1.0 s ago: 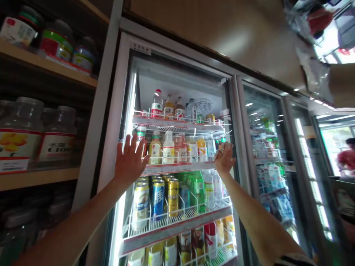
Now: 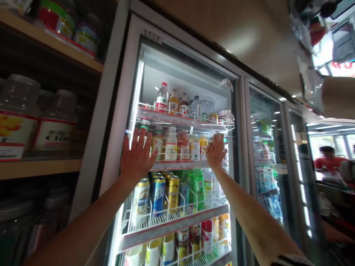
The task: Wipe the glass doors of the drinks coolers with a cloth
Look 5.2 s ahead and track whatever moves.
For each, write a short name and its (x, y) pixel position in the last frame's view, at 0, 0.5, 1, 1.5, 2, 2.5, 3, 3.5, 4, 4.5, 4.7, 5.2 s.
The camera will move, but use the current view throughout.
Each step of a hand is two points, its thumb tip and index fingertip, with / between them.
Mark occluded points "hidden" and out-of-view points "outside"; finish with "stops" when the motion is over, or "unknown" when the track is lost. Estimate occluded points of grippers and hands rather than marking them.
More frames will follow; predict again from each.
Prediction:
crumpled whitish cleaning cloth: (215, 146) (192, 135) (185, 135) (208, 132) (222, 135) (203, 130) (193, 132) (185, 139) (195, 136) (196, 139) (169, 121) (167, 124)
left hand: (156, 150)/(152, 133) (154, 150)/(151, 134) (154, 149)/(151, 133) (164, 134)/(156, 121) (170, 131)/(162, 116) (169, 136)/(162, 122) (168, 136)/(162, 123) (188, 142)/(186, 131) (205, 148)/(202, 136) (206, 151)/(203, 138) (182, 131)/(179, 120) (180, 134)/(178, 124)
right hand: (210, 145)/(212, 135) (190, 138)/(190, 127) (180, 140)/(180, 128) (204, 135)/(204, 125) (220, 137)/(221, 130) (199, 133)/(200, 124) (191, 136)/(191, 124) (182, 150)/(190, 130) (219, 140)/(224, 131) (220, 141)/(222, 132) stops

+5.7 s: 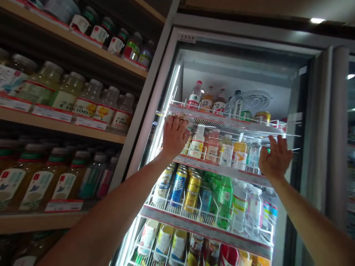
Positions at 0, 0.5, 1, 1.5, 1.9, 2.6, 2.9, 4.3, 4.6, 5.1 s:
crumpled whitish cleaning cloth: (177, 123) (179, 133) (201, 148) (205, 153) (200, 156) (194, 134) (219, 147) (165, 140) (168, 144) (184, 140)
left hand: (190, 134)/(190, 124) (189, 146)/(189, 135) (206, 165)/(210, 154) (205, 167)/(211, 158) (202, 170)/(207, 161) (204, 153)/(207, 143) (223, 163)/(230, 154) (175, 155)/(177, 144) (177, 160)/(180, 151) (195, 157)/(197, 146)
right hand: (263, 147)/(269, 136) (264, 147)/(269, 137) (264, 147)/(269, 137) (265, 147)/(268, 137) (264, 148)/(268, 137) (265, 148)/(269, 137) (265, 149)/(269, 137) (265, 155)/(268, 143) (262, 162)/(267, 152) (234, 159)/(241, 147)

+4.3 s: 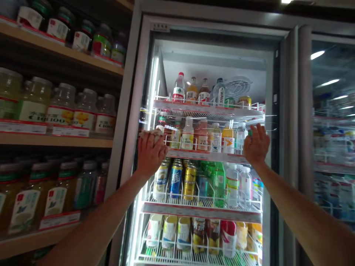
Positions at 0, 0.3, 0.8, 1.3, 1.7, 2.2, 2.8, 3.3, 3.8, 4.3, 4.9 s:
crumpled whitish cleaning cloth: (153, 138) (157, 141) (173, 135) (197, 152) (201, 151) (180, 146) (154, 138) (177, 160) (194, 160) (174, 142) (174, 163)
left hand: (166, 151)/(166, 140) (169, 155)/(170, 146) (185, 150)/(185, 139) (199, 165)/(203, 155) (203, 163)/(208, 153) (184, 160)/(188, 151) (165, 151)/(166, 140) (180, 174)/(184, 164) (196, 174)/(201, 164) (182, 158)/(185, 148) (175, 175)/(179, 166)
right hand: (248, 137)/(250, 126) (246, 144)/(249, 134) (221, 145)/(226, 134) stops

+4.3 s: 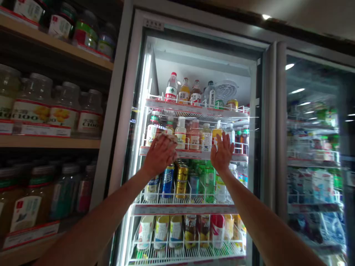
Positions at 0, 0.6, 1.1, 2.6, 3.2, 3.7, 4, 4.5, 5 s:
crumpled whitish cleaning cloth: (168, 141) (168, 163) (174, 156) (189, 180) (151, 149) (168, 169) (157, 144) (188, 151) (195, 144)
left hand: (176, 158)/(179, 147) (169, 175)/(173, 165) (178, 170)/(182, 161) (188, 191)/(195, 184) (160, 164)/(162, 154) (167, 183)/(172, 174) (167, 158)/(168, 148) (190, 165)/(195, 155) (197, 158)/(201, 142)

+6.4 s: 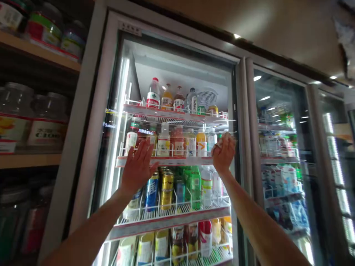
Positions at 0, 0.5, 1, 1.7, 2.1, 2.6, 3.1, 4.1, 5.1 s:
crumpled whitish cleaning cloth: (224, 146) (223, 154) (218, 159) (212, 165) (183, 169) (187, 172) (209, 167) (204, 165) (208, 171)
left hand: (157, 161)/(154, 143) (158, 162)/(154, 144) (157, 162)/(153, 145) (152, 169)/(150, 152) (150, 171)/(148, 154) (150, 172)/(148, 154) (150, 172)/(148, 154) (150, 173)/(147, 157) (148, 186)/(146, 170)
right hand: (217, 147)/(220, 134) (216, 158)/(219, 145) unknown

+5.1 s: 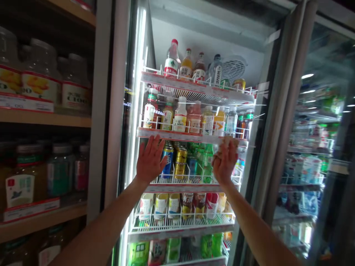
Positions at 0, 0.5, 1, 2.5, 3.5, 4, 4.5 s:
crumpled whitish cleaning cloth: (226, 149) (240, 154) (212, 156) (236, 145) (232, 137) (228, 140) (225, 135)
left hand: (166, 156)/(165, 140) (166, 156)/(165, 140) (167, 156)/(165, 140) (166, 155)/(165, 140) (167, 196)/(169, 169) unknown
right hand: (218, 157)/(222, 144) (232, 161)/(239, 148) (208, 167)/(207, 153) (221, 153)/(225, 139) (225, 146)/(229, 133) (228, 147)/(229, 134) (226, 143)/(223, 131)

